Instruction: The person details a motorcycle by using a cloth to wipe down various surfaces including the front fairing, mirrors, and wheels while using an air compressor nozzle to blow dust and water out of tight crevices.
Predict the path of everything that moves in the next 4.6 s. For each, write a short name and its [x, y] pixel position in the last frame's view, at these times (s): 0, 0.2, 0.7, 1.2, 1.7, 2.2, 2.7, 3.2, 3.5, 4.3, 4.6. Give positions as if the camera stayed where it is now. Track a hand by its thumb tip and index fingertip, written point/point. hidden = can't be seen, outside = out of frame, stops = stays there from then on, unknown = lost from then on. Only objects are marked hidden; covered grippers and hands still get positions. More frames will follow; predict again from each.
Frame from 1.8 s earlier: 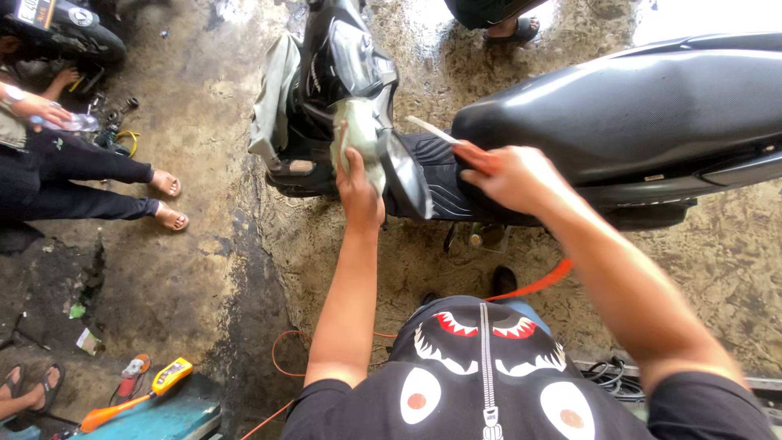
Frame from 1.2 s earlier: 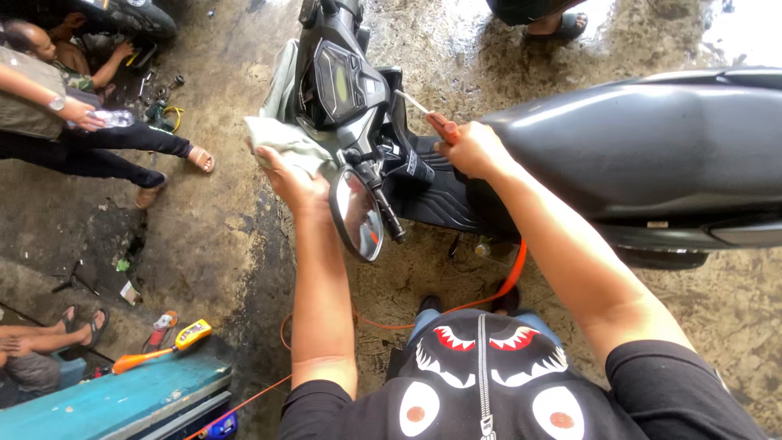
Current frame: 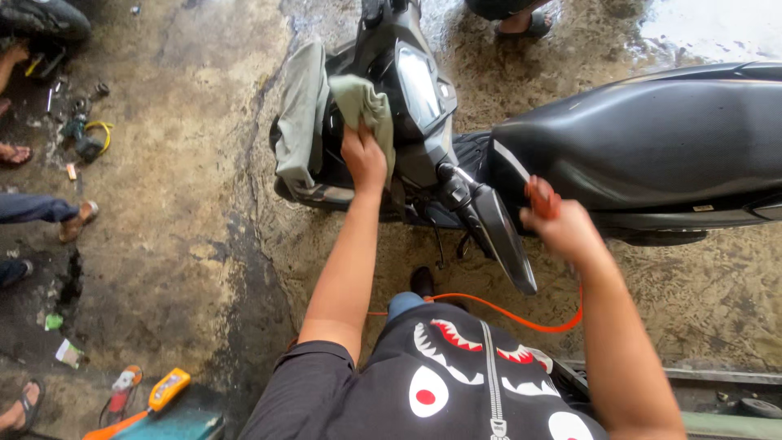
light green wiping cloth: [364, 110] [362, 149] [343, 144] [336, 119] [359, 81] [373, 41] outside outside outside [338, 38] [347, 42]
orange air blow gun with hose: [541, 198] [524, 281] [436, 241] [406, 226] [406, 182] [395, 105] [429, 65] [450, 60] [374, 160] [335, 142] [345, 131]
left hand: [362, 116]/[361, 106] [343, 158]/[354, 143] [329, 121]/[345, 127] [338, 119]/[344, 111] [366, 85]/[369, 84] [370, 34]/[376, 31] outside outside outside [335, 65]/[326, 39] [347, 75]/[341, 49]
right hand: [519, 212]/[527, 205] [501, 281]/[509, 281] [427, 251]/[444, 258] [389, 238]/[405, 244] [385, 197]/[406, 203] [384, 124]/[406, 131] [409, 79]/[432, 95] [408, 74]/[412, 95] [352, 169]/[371, 182] [313, 146]/[335, 139] [333, 142]/[351, 156]

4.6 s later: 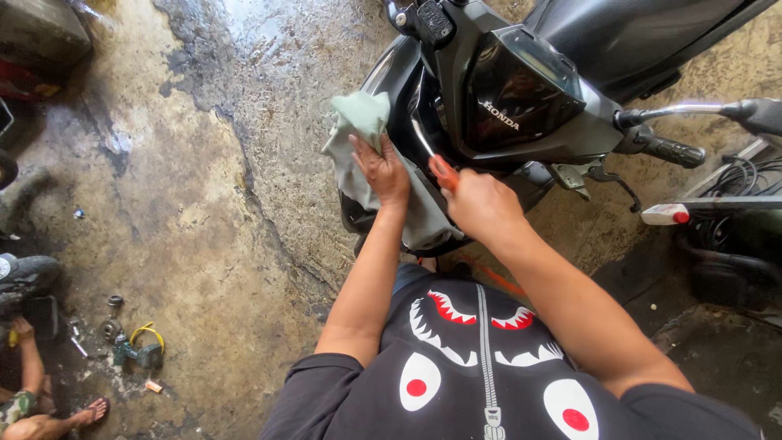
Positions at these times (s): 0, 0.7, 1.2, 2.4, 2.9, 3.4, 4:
light green wiping cloth: [362, 115] [347, 87] [349, 58] [526, 69] [521, 69] [525, 60] [464, 69]
orange air blow gun with hose: [444, 174] [530, 199] [474, 210] [470, 191] [471, 216] [601, 225] [548, 161]
left hand: [385, 137]/[359, 126] [360, 109]/[350, 99] [363, 78]/[349, 69] [518, 86]/[517, 75] [513, 87]/[511, 78] [528, 93]/[527, 79] [501, 97]/[498, 78]
right hand: [445, 190]/[465, 188] [513, 223]/[524, 224] [470, 223]/[479, 219] [470, 208]/[482, 210] [474, 230]/[480, 236] [577, 230]/[577, 238] [532, 176]/[535, 181]

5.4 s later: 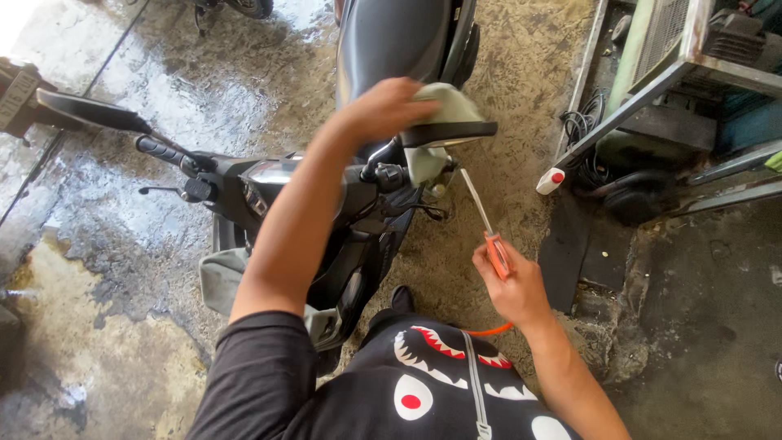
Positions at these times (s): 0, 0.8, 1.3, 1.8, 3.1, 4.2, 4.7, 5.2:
light green wiping cloth: [440, 120] [253, 182] [57, 138] [179, 189] [335, 357] [329, 345] [304, 311] [307, 315]
orange air blow gun with hose: [497, 254] [359, 249] [171, 176] [312, 247] [399, 301] [394, 295] [390, 283] [388, 290]
left hand: [430, 111]/[421, 126] [208, 178]/[229, 168] [3, 128]/[23, 118] [203, 202]/[181, 190] [338, 370]/[340, 349] [341, 315]/[328, 319] [354, 289]/[347, 285] [322, 312]/[307, 318]
right hand: [481, 257]/[488, 241] [348, 260]/[354, 250] [169, 205]/[190, 198] [306, 267]/[325, 258] [414, 299]/[408, 288] [389, 303]/[392, 297] [385, 288]/[385, 285] [387, 293]/[389, 286]

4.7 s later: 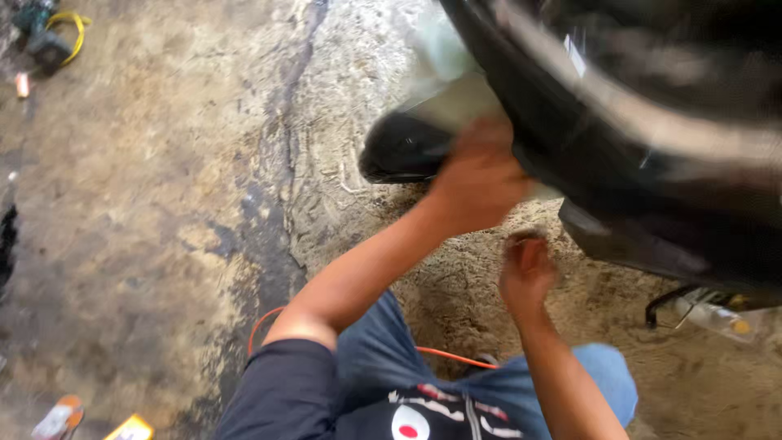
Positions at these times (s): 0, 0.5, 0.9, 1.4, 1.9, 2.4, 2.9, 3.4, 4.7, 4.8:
light green wiping cloth: [442, 55] [435, 67] [437, 126] [393, 127] [399, 99] [401, 143] [434, 153] [452, 168] [602, 208] [614, 211]
orange air blow gun with hose: [525, 254] [496, 238] [498, 199] [452, 198] [505, 227] [474, 200] [463, 207] [528, 256] [594, 312] [596, 313]
left hand: [520, 186]/[531, 165] [448, 109]/[429, 70] [431, 187]/[431, 172] [423, 143]/[399, 124] [423, 119]/[411, 99] [402, 145]/[404, 136] [429, 156]/[429, 147] [452, 171]/[455, 159] [637, 173]/[631, 186] [617, 194]/[614, 209]
right hand: [511, 243]/[516, 240] [490, 237]/[502, 237] [480, 207]/[482, 214] [451, 206]/[451, 206] [501, 232]/[505, 229] [466, 211]/[470, 209] [461, 219]/[463, 223] [514, 257]/[516, 263] [577, 309]/[579, 313] [581, 308]/[583, 312]

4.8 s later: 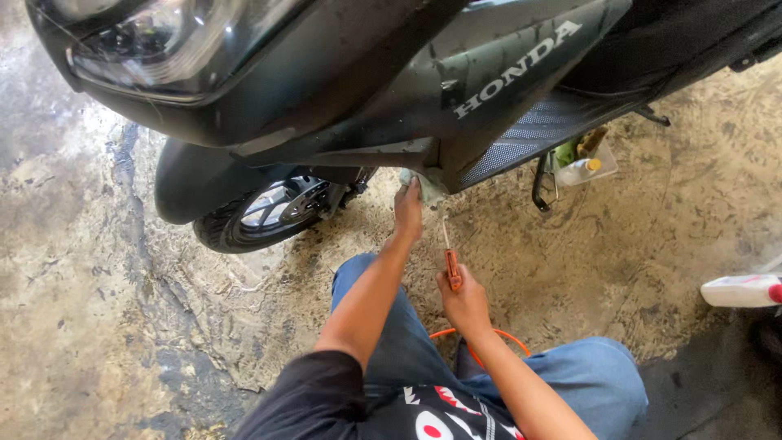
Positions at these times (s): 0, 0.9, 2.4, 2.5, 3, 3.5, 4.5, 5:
light green wiping cloth: [422, 186] [312, 197] [416, 130] [466, 95] [419, 117] [497, 142] [129, 20] [171, 51]
orange air blow gun with hose: [453, 269] [443, 262] [511, 190] [565, 131] [543, 198] [666, 204] [751, 57] [343, 242]
left hand: [411, 173]/[421, 184] [382, 204]/[397, 204] [394, 140]/[385, 136] [438, 90]/[436, 77] [420, 146]/[400, 135] [462, 162]/[440, 131] outside unknown
right hand: [439, 274]/[447, 276] [434, 261]/[445, 253] [478, 197]/[485, 186] [518, 150]/[520, 156] [503, 218]/[511, 174] [605, 224]/[589, 221] [628, 108]/[639, 111] [342, 259]/[356, 239]

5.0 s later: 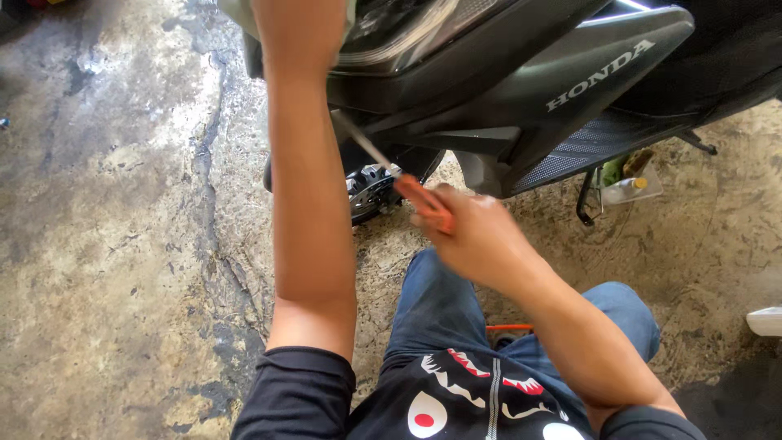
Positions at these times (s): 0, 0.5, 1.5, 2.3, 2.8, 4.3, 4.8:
light green wiping cloth: [299, 35] [307, 54] [511, 219] [506, 185] [543, 173] [525, 174] [557, 133]
orange air blow gun with hose: [424, 203] [417, 232] [605, 217] [579, 168] [585, 149] [554, 134] [614, 86]
right hand: [422, 216]/[434, 202] [420, 236]/[425, 231] [582, 218]/[586, 224] [569, 177]/[571, 186] [573, 160]/[569, 163] [549, 142]/[550, 145] [612, 103]/[602, 95]

